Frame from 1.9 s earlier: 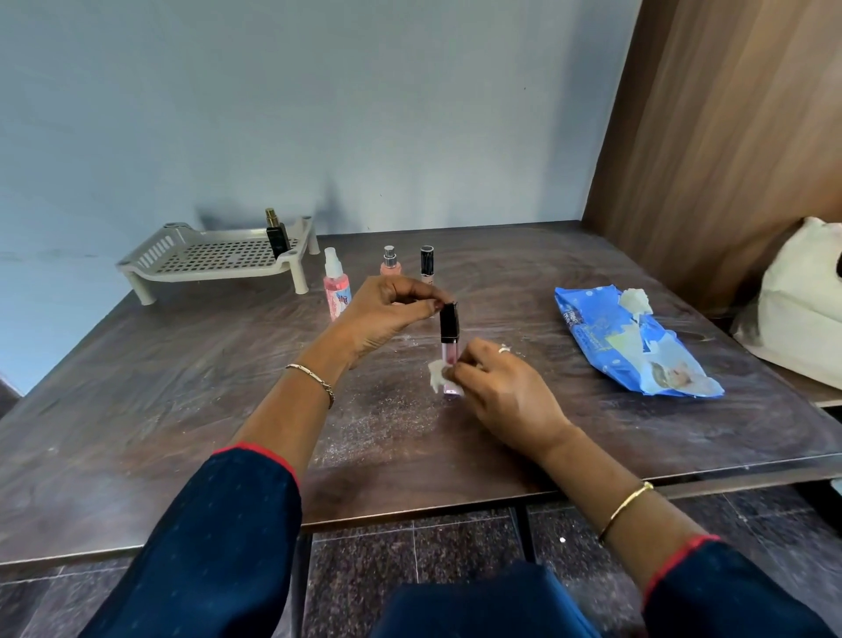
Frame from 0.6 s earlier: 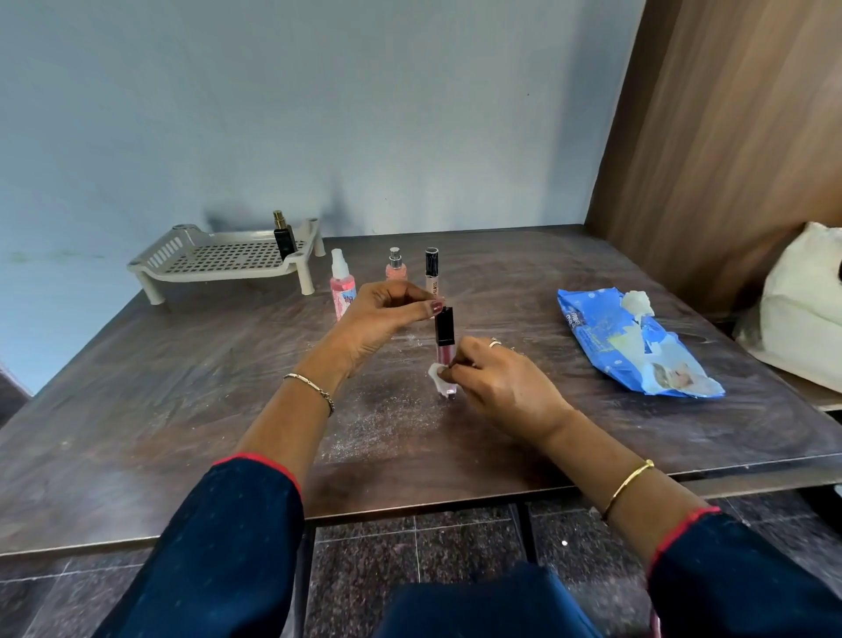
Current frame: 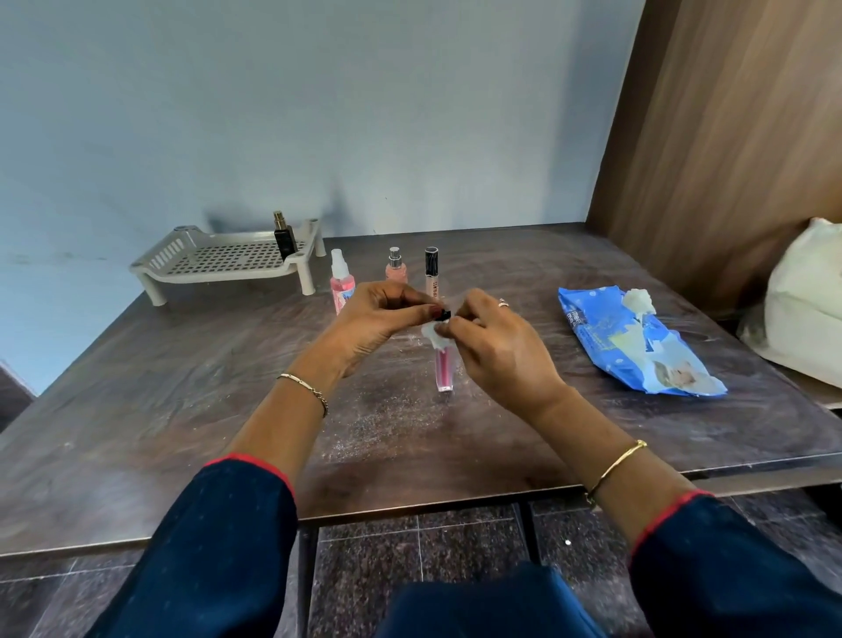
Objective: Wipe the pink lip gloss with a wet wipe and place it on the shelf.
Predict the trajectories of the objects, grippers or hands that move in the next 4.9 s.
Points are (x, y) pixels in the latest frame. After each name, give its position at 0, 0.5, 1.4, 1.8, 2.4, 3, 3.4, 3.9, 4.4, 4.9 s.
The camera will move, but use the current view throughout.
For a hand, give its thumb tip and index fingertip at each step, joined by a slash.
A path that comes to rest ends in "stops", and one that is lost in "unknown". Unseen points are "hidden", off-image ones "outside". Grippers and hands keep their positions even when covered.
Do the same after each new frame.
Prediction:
pink lip gloss with black cap: (443, 353) (429, 351) (427, 350) (422, 352) (410, 350) (402, 356) (408, 353) (420, 357) stops
crumpled white wet wipe: (435, 335) (450, 381) (434, 395) (415, 324) (423, 397) (393, 324) (424, 390) (453, 324) (424, 324) (414, 325)
left hand: (436, 312)/(438, 304) (409, 321)/(416, 306) (418, 320)/(421, 303) (410, 319)/(416, 305) (396, 331)/(394, 310) (386, 339)/(391, 310) (391, 343)/(394, 310) (428, 367)/(425, 331) (430, 365)/(427, 329) (429, 364)/(430, 340)
right hand: (450, 331)/(450, 330) (468, 376)/(458, 377) (439, 391)/(442, 395) (419, 321)/(419, 317) (420, 391)/(424, 387) (395, 336)/(391, 328) (432, 397)/(426, 397) (455, 325)/(453, 308) (433, 347)/(422, 341) (418, 331)/(403, 318)

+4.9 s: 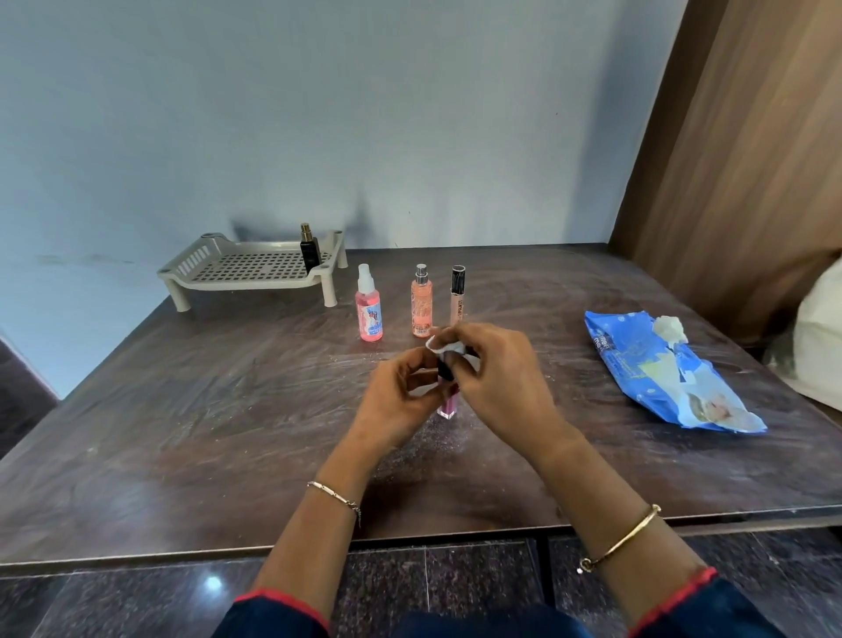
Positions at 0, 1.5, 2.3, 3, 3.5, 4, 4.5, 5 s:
pink lip gloss with black cap: (447, 381) (447, 384) (447, 382) (435, 357) (421, 355) (426, 360) (421, 365) (419, 368)
crumpled white wet wipe: (445, 347) (447, 343) (452, 345) (448, 354) (422, 342) (426, 379) (424, 356) (422, 361)
left hand: (456, 387)/(458, 363) (456, 389)/(460, 358) (452, 388)/(457, 361) (428, 352)/(440, 320) (417, 341)/(430, 326) (421, 353)/(435, 342) (414, 339)/(443, 336) (412, 341)/(438, 340)
right hand: (448, 353)/(433, 339) (463, 368)/(453, 358) (455, 361)/(454, 348) (444, 362)/(445, 339) (430, 370)/(413, 344) (442, 418)/(419, 390) (433, 374)/(414, 360) (433, 372)/(420, 351)

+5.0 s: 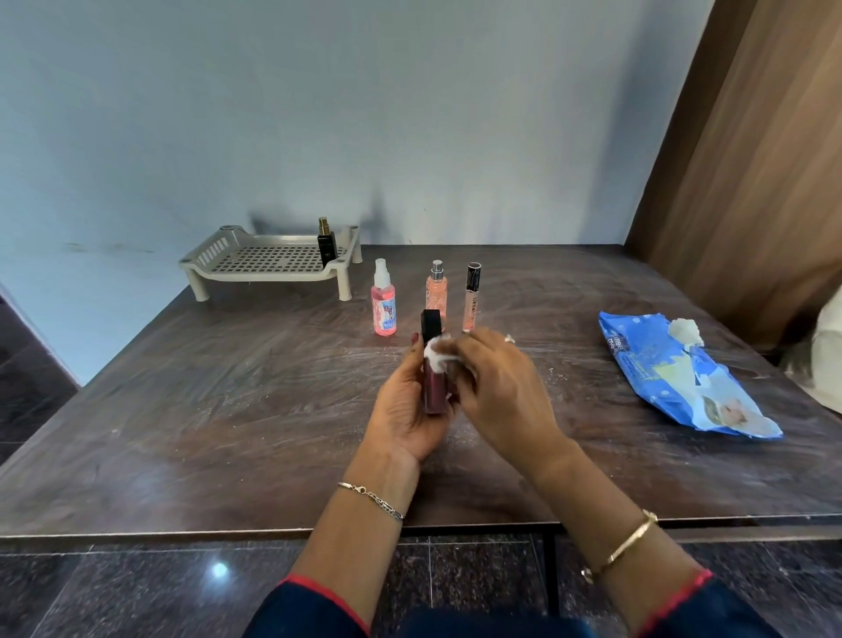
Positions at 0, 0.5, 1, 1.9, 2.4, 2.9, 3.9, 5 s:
pink lip gloss with black cap: (434, 362) (426, 361) (426, 357) (437, 355) (441, 361) (421, 352) (433, 357) (419, 343)
crumpled white wet wipe: (438, 354) (425, 363) (424, 402) (434, 349) (440, 319) (421, 396) (427, 387) (467, 369)
left hand: (428, 335)/(454, 335) (425, 333)/(450, 334) (418, 321)/(451, 322) (431, 324)/(466, 321) (438, 332)/(467, 335) (412, 315)/(442, 340) (432, 324)/(455, 337) (409, 313)/(432, 305)
right hand: (449, 366)/(437, 344) (442, 393)/(422, 363) (439, 417)/(420, 398) (457, 350)/(448, 341) (462, 322)/(449, 307) (440, 409)/(424, 395) (447, 394)/(434, 379) (470, 378)/(465, 353)

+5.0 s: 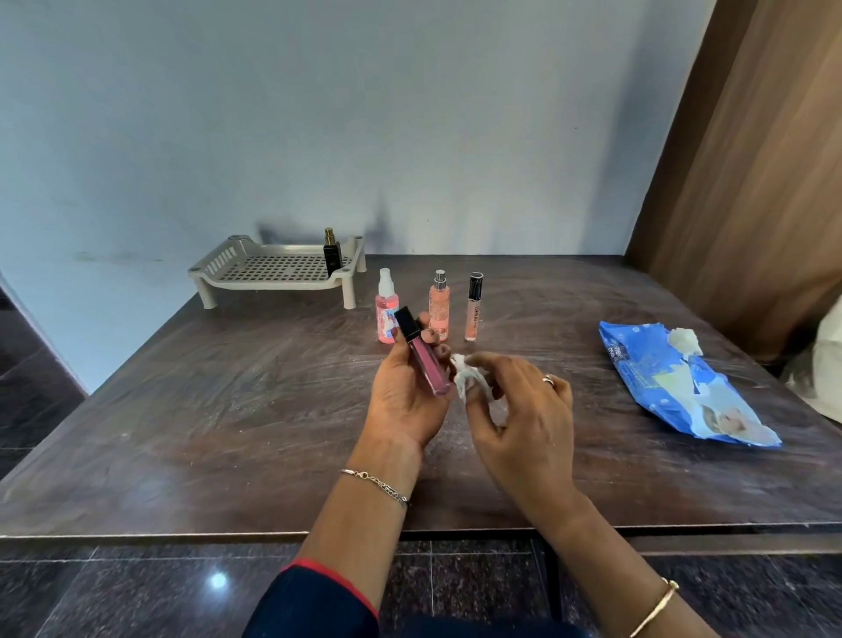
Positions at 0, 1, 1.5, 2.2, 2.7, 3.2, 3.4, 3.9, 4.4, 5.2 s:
pink lip gloss with black cap: (422, 351) (433, 360) (447, 359) (456, 369) (452, 348) (457, 341) (447, 340) (438, 353) (423, 355) (403, 354)
crumpled white wet wipe: (468, 376) (449, 387) (499, 321) (461, 337) (500, 323) (452, 352) (453, 360) (471, 308) (427, 390) (454, 388)
left hand: (412, 322)/(435, 314) (448, 335)/(446, 342) (442, 345)/(453, 335) (463, 355)/(467, 337) (459, 347)/(462, 323) (447, 338)/(471, 326) (439, 324)/(470, 325) (418, 330)/(463, 335) (417, 329)/(458, 330) (412, 329)/(416, 334)
right hand: (471, 385)/(467, 361) (450, 397)/(449, 374) (492, 323)/(493, 311) (472, 347)/(458, 315) (503, 327)/(503, 308) (473, 376)/(451, 344) (470, 368)/(451, 345) (465, 306)/(457, 293) (438, 391)/(418, 382) (453, 370)/(449, 369)

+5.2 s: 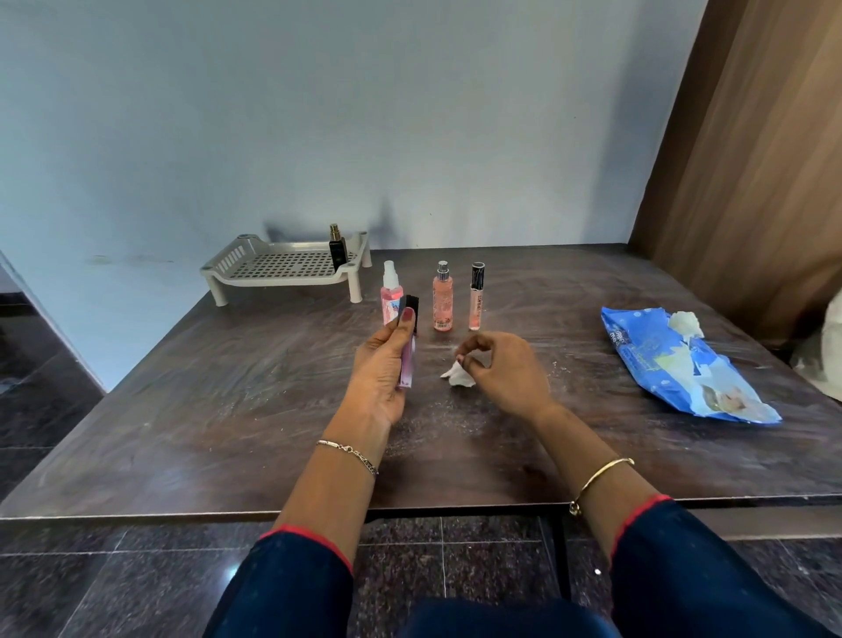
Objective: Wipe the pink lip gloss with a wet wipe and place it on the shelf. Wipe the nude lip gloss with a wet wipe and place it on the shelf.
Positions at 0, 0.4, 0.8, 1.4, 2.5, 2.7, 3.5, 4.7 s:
pink lip gloss with black cap: (408, 342) (359, 316) (299, 243) (306, 240) (316, 247) stops
left hand: (416, 317)/(420, 322) (366, 294)/(361, 290) (303, 222)/(287, 215) (319, 228)/(302, 220) (330, 229)/(290, 202) (327, 218)/(289, 186) (460, 258)/(462, 260) (448, 264)/(453, 238)
right hand: (457, 357)/(454, 356) (374, 314)/(374, 295) (334, 230)/(313, 207) (332, 216)/(305, 208) (339, 215)/(324, 199) (351, 213)/(339, 200) (506, 243)/(497, 237) (470, 286)/(483, 281)

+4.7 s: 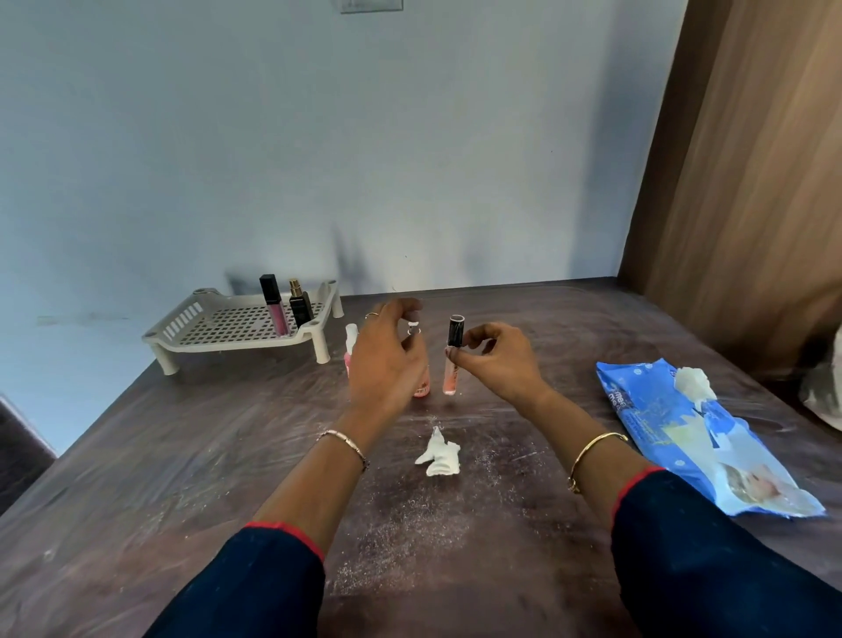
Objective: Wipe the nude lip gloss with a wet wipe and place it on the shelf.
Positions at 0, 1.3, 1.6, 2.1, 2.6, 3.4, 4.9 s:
crumpled white wet wipe: (439, 455) (439, 455) (439, 455) (439, 455) (436, 382) (411, 411) (415, 463)
nude lip gloss with black cap: (453, 355) (420, 454) (419, 453) (396, 455) (407, 462) (403, 451) (374, 438)
left hand: (417, 329)/(420, 299) (450, 523)/(395, 358) (445, 516)/(383, 360) (443, 507)/(343, 362) (443, 521)/(359, 367) (437, 515)/(375, 360) (417, 500)/(333, 359)
right hand: (445, 349)/(460, 342) (415, 436)/(415, 433) (414, 437)/(414, 433) (425, 442)/(421, 418) (432, 392)/(424, 379) (437, 466)/(404, 441) (419, 469)/(388, 461)

